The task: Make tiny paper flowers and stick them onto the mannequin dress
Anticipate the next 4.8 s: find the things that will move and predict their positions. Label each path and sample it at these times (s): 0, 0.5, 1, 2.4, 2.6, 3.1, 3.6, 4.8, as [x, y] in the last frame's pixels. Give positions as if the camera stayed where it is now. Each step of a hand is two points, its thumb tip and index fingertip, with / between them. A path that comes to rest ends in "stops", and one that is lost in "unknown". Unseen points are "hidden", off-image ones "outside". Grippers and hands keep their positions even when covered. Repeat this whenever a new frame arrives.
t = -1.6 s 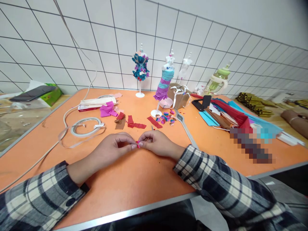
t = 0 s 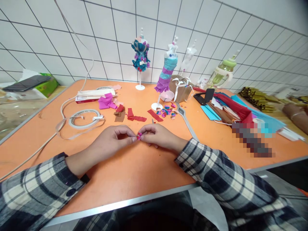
tiny pink and red paper flower: [139, 136] [139, 140] [139, 141] [143, 145] stops
right hand: [138, 139]/[138, 138] [141, 146]/[140, 143] [140, 142]/[141, 143] [146, 142]/[144, 140] [148, 140]/[144, 142] [145, 141]/[143, 143] stops

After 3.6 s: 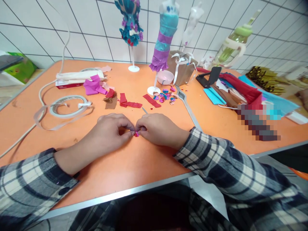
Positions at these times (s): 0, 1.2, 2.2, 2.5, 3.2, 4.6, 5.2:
tiny pink and red paper flower: [137, 133] [136, 134] [132, 116] [131, 118] [131, 122] [130, 118] [132, 123]
left hand: [132, 131]/[133, 133] [132, 132]/[132, 133] [129, 119]/[126, 119] [128, 120]/[125, 120] [131, 120]/[128, 118] [135, 121]/[131, 124] [134, 126]/[132, 127]
right hand: [140, 130]/[138, 132] [138, 131]/[140, 132] [129, 116]/[131, 117] [133, 113]/[127, 110] [130, 123]/[133, 121] [131, 120]/[133, 121] [134, 122]/[133, 122]

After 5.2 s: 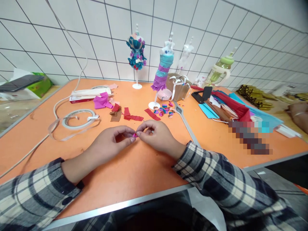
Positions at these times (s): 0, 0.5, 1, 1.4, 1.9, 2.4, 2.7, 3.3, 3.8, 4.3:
left hand: [137, 138]/[135, 139] [135, 133]/[132, 136] [137, 133]/[133, 137] [135, 132]/[134, 131] [137, 136]/[133, 139] [135, 137]/[133, 139] [129, 136]/[132, 138] [137, 136]/[132, 137] stops

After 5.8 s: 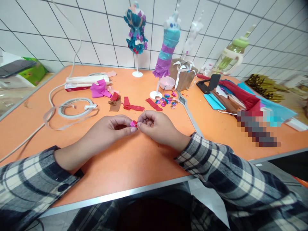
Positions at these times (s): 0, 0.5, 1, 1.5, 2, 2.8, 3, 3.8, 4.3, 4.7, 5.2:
tiny pink and red paper flower: [134, 124] [135, 125] [134, 126] [135, 125] [133, 130] [136, 127] [139, 121] [135, 127] [135, 126] [135, 122] [133, 124]
left hand: [139, 129]/[135, 130] [139, 131]/[134, 133] [137, 130]/[135, 132] [136, 126]/[134, 130] [134, 127]/[133, 132] [135, 127]/[135, 129] [131, 119]/[132, 117] [136, 125]/[132, 128] [135, 125]/[133, 127] [136, 123]/[136, 118] [136, 128]/[133, 131]

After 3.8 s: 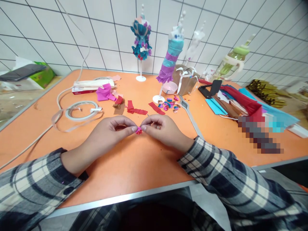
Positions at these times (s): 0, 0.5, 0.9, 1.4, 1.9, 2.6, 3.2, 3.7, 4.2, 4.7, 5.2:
left hand: [140, 129]/[136, 131] [140, 128]/[137, 130] [141, 127]/[140, 121] [141, 132]/[137, 134] [141, 132]/[138, 134] [140, 134]/[139, 135] [141, 135]/[138, 135] [141, 131]/[137, 135] [142, 132]/[137, 134] [130, 125]/[134, 129] [131, 127]/[136, 130]
right hand: [139, 128]/[141, 130] [138, 129]/[140, 131] [139, 127]/[142, 129] [138, 129]/[142, 130] [138, 130]/[139, 129] [138, 133]/[142, 133] [139, 133]/[143, 133] [138, 132]/[141, 133] [137, 129]/[138, 126] [142, 122]/[148, 123] [136, 133]/[140, 114]

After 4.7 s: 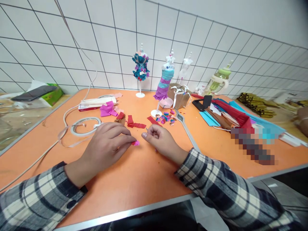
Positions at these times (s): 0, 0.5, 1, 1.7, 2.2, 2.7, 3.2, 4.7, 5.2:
tiny pink and red paper flower: [136, 143] [137, 146] [139, 143] [138, 147] [155, 127] [169, 119] [172, 119] hidden hidden
short red crepe paper strip: [153, 121] [153, 121] [153, 121] [153, 121] [153, 121] [153, 121] [153, 121] [151, 118] [130, 121]
left hand: [131, 140]/[134, 142] [131, 141]/[136, 144] [141, 144]/[137, 147] [138, 145]/[135, 149] [137, 141]/[137, 139] [136, 142]/[137, 145] [137, 143]/[137, 146] [132, 140]/[133, 143] [112, 118]/[113, 121]
right hand: [142, 137]/[147, 137] [136, 146]/[140, 129] [141, 143]/[142, 121] [137, 147]/[139, 125] [156, 128]/[156, 112] [170, 119]/[172, 109] [170, 122]/[170, 112] [155, 120]/[155, 121] [155, 124]/[152, 124]

